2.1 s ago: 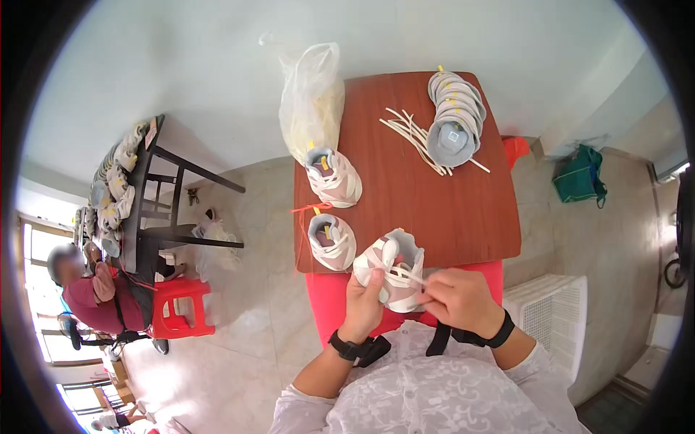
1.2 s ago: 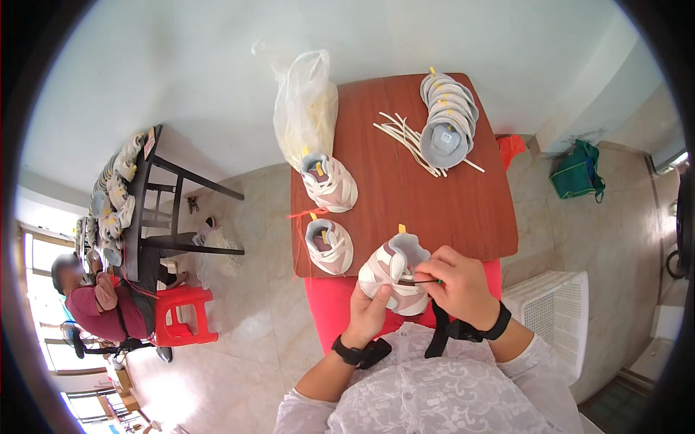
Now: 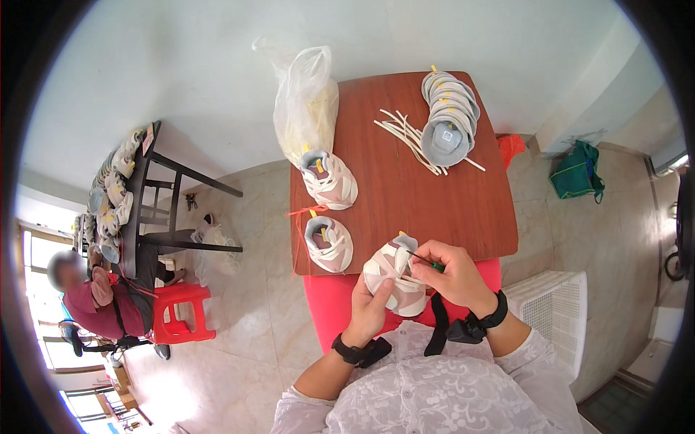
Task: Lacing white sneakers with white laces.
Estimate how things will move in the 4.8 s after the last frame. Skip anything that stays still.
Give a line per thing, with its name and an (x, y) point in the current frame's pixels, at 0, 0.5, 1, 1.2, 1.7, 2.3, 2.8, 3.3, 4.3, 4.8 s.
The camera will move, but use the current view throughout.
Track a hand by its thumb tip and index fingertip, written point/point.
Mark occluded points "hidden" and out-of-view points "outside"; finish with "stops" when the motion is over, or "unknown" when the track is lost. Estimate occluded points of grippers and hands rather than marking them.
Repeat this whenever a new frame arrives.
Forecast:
white and pink sneaker upper: (394, 276) (394, 278) (392, 275) (392, 276) (394, 278) (397, 281) (386, 277) (386, 275) (384, 272) (383, 266)
green-handled lacing awl: (430, 263) (425, 261) (420, 265) (420, 267) (420, 271) (426, 276) (407, 281) (411, 284) (406, 284) (399, 280)
left hand: (389, 280)/(386, 260) (389, 281)/(385, 261) (390, 279)/(388, 262) (391, 279)/(389, 263) (397, 281)/(395, 269) (401, 284)/(402, 273) (384, 276)/(385, 266) stops
right hand: (415, 265)/(414, 263) (410, 269)/(413, 266) (408, 273)/(413, 272) (409, 276)/(414, 271) (409, 281)/(415, 278) (411, 283)/(419, 280) (414, 289)/(412, 281) (411, 287)/(415, 285) (409, 288)/(414, 286) (403, 285)/(408, 285)

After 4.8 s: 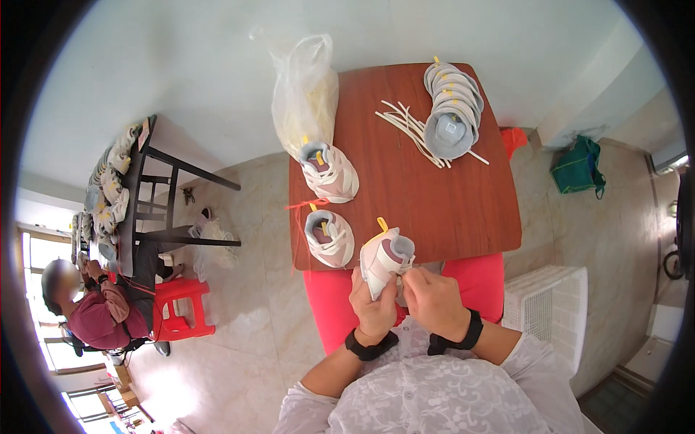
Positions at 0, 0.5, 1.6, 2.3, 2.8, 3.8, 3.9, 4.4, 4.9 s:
white and pink sneaker upper: (387, 261) (392, 261) (401, 283) (392, 270) (398, 274) (413, 283) (413, 282) (402, 274) (396, 271)
green-handled lacing awl: (403, 276) hidden (418, 267) (451, 256) (447, 256) (440, 257) (440, 256) (426, 280) (428, 264)
white shoelace: (399, 280) hidden (410, 289) (401, 279) (406, 284) (415, 287) (414, 288) (403, 278) (398, 275)
left hand: (393, 279)/(390, 266) (398, 276)/(396, 266) (394, 279)/(399, 260) (380, 273)/(384, 253) (384, 276)/(389, 254) (398, 281)/(396, 272) (399, 284)/(397, 276) (391, 276)/(388, 276) (392, 272)/(390, 270)
right hand: (407, 281)/(412, 281) (406, 276)/(410, 277) (410, 279)/(410, 268) (432, 255)/(430, 239) (422, 267)/(414, 246) (424, 261)/(418, 248) (423, 262)/(417, 249) (430, 286)/(419, 276) (412, 273)/(414, 261)

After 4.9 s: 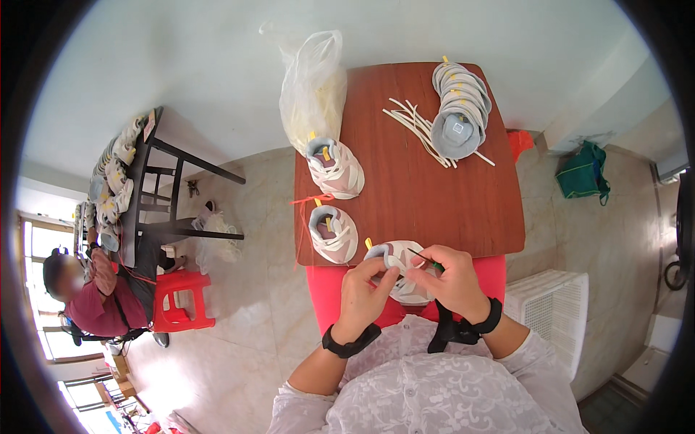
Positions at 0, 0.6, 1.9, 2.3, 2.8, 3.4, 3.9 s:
green-handled lacing awl: (431, 263) (425, 267) (408, 272) (400, 275) (409, 272) (414, 277) (407, 281)
left hand: (395, 270)/(393, 267) (396, 269)/(394, 263) (397, 279)/(392, 270) (398, 282)/(394, 270) (398, 285)/(395, 272) stops
right hand: (415, 271)/(418, 259) (410, 272)/(414, 266) (418, 275)/(416, 268) (408, 279)/(410, 273) (420, 273)/(423, 270) (425, 277)/(428, 276) (425, 285)/(427, 281)

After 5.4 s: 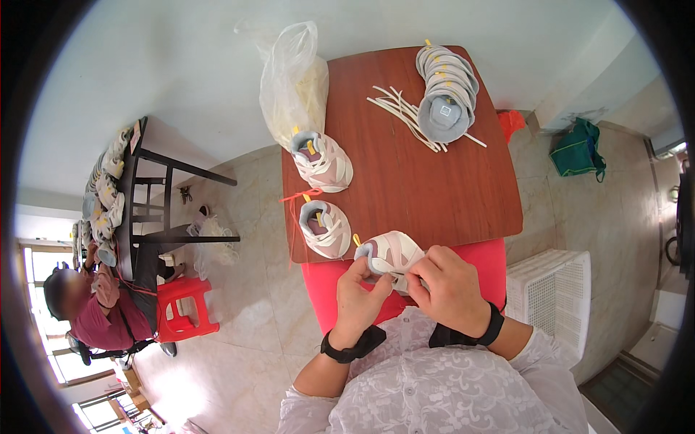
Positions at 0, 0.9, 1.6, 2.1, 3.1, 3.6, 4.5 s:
white and pink sneaker upper: (391, 258) (391, 252) (392, 251) (392, 246) (418, 275) (416, 261) (394, 259)
green-handled lacing awl: (401, 272) (402, 268) (417, 258) (427, 251) (450, 253) (445, 256) (436, 263)
white shoelace: (393, 266) (395, 258) (397, 249) (391, 251) (418, 281) (419, 271) (396, 270)
left hand: (386, 275)/(385, 264) (393, 272)/(391, 268) (391, 272)/(389, 268) (380, 251)/(380, 248) (388, 269)/(387, 264) (400, 267)/(380, 233) (371, 256)/(366, 236)
right hand: (413, 275)/(422, 276) (417, 278)/(420, 274) (404, 271)/(409, 269) (426, 257)/(434, 245) (433, 260)/(412, 250) (446, 256)/(423, 237) (425, 260)/(432, 246)

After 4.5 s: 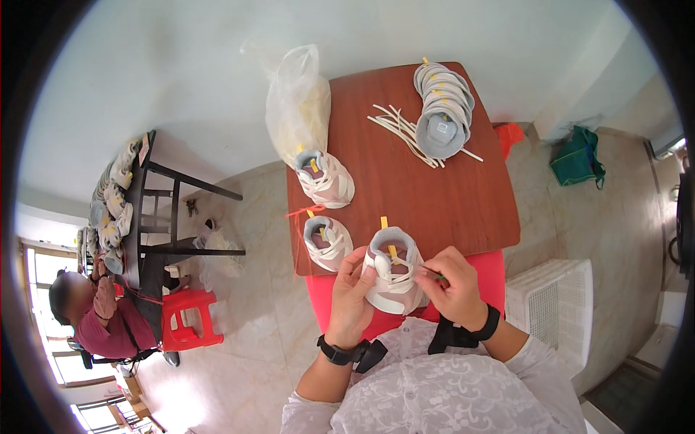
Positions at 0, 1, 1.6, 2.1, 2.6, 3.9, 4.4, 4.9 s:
white and pink sneaker upper: (393, 271) (382, 270) (386, 267) (393, 267) (383, 265) (387, 257) (376, 253) (369, 253)
green-handled lacing awl: (433, 275) (418, 275) (399, 278) (405, 279) (430, 266) (407, 274) (385, 281) (395, 300)
white shoelace: (395, 281) (388, 275) (390, 277) (389, 267) (386, 275) hidden hidden hidden
left hand: (371, 268)/(367, 249) (363, 262)/(357, 248) (382, 269)/(363, 249) (393, 280)/(374, 249) (373, 271)/(354, 238) (367, 284)/(373, 278) (362, 285)/(361, 284) (360, 284)/(354, 280)
right hand: (423, 272)/(430, 258) (408, 280)/(411, 272) (399, 287)/(403, 280) (404, 286)/(410, 282) (412, 270)/(414, 251) (416, 279)/(414, 271) (392, 275)/(383, 264) (384, 288)/(373, 276)

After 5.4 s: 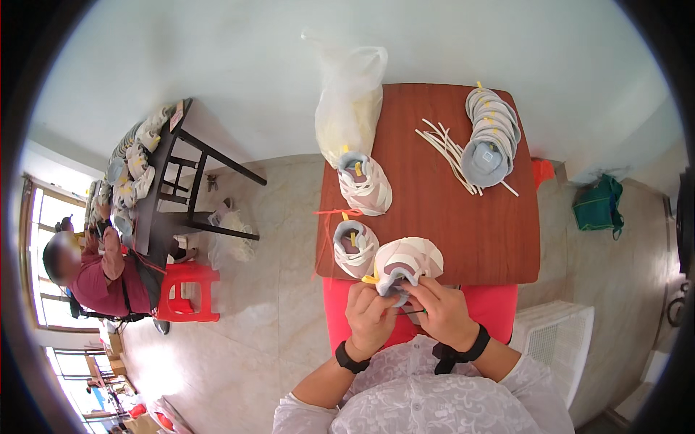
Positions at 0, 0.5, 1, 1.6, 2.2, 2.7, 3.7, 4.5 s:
white and pink sneaker upper: (407, 267) (407, 271) (426, 273) (438, 284) (446, 291) (447, 285) (421, 289) (426, 286)
green-handled lacing awl: (415, 311) (417, 311) (421, 317) (437, 339) (448, 346) (432, 346) (422, 322) (430, 318)
white shoelace: hidden hidden (433, 269) (442, 278) (455, 298) (450, 289) hidden hidden
left hand: (392, 298)/(393, 298) (392, 298)/(391, 305) (401, 300)/(407, 291) (405, 312)/(420, 305) (413, 329)/(422, 318) (420, 333)/(424, 322) (401, 319)/(401, 310) (412, 321)/(413, 311)
right hand: (412, 300)/(406, 285) (419, 298)/(413, 286) (427, 303)/(415, 286) (435, 320)/(438, 316) (440, 323)/(453, 333) (441, 326)/(438, 323) (429, 320)/(422, 308) (434, 322)/(429, 312)

